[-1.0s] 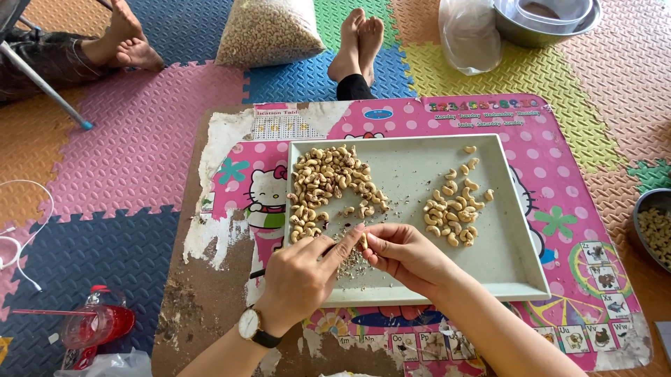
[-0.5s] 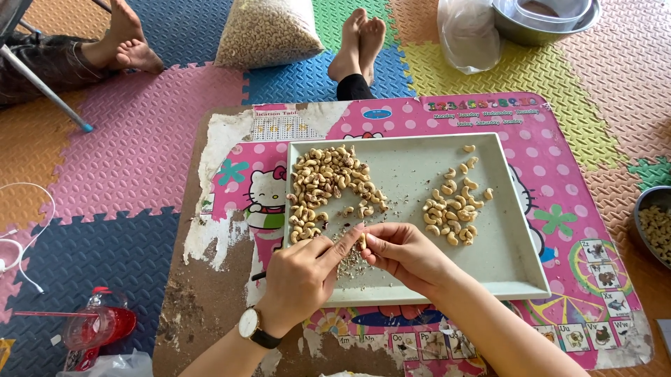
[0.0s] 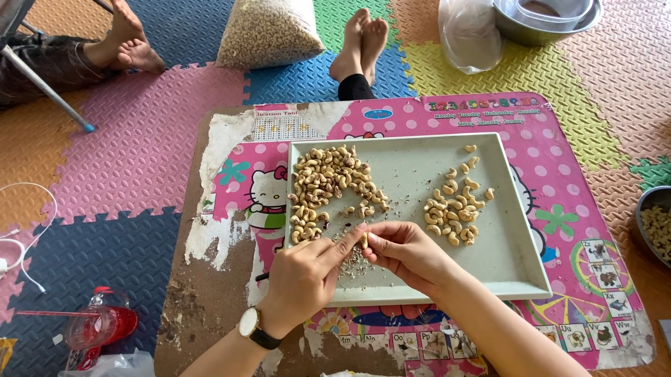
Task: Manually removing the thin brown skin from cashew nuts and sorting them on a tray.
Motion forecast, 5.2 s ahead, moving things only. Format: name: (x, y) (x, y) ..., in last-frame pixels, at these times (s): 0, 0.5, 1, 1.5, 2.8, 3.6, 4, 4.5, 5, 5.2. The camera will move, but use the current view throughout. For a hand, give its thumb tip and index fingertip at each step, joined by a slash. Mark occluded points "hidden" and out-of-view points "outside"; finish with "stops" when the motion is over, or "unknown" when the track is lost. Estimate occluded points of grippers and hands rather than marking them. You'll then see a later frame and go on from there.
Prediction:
right hand: (374, 239)/(360, 233) (376, 236)/(365, 225) (369, 244)/(361, 229) (370, 244)/(361, 234) (374, 243)/(366, 234) (371, 247)/(365, 233) (375, 245)/(364, 230) (372, 245)/(360, 232) (366, 251)/(363, 234) (359, 259)/(359, 235)

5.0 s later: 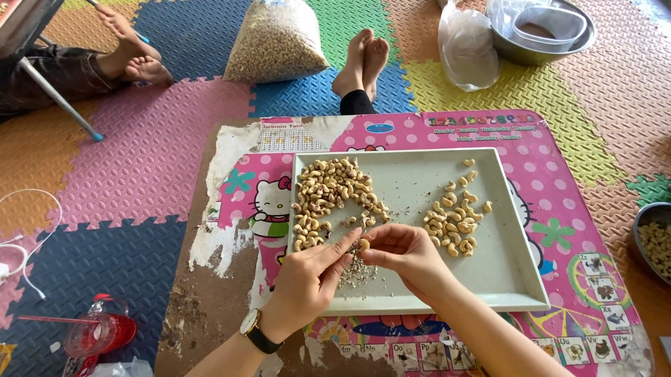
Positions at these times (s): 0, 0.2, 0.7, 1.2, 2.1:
left hand: (346, 261)/(360, 228) (347, 264)/(359, 230) (342, 266)/(363, 236) (338, 266)/(366, 241) (342, 253)/(349, 224)
right hand: (368, 257)/(365, 241) (361, 266)/(360, 241) (363, 264)/(367, 242) (364, 266)/(366, 244) (361, 261)/(352, 248)

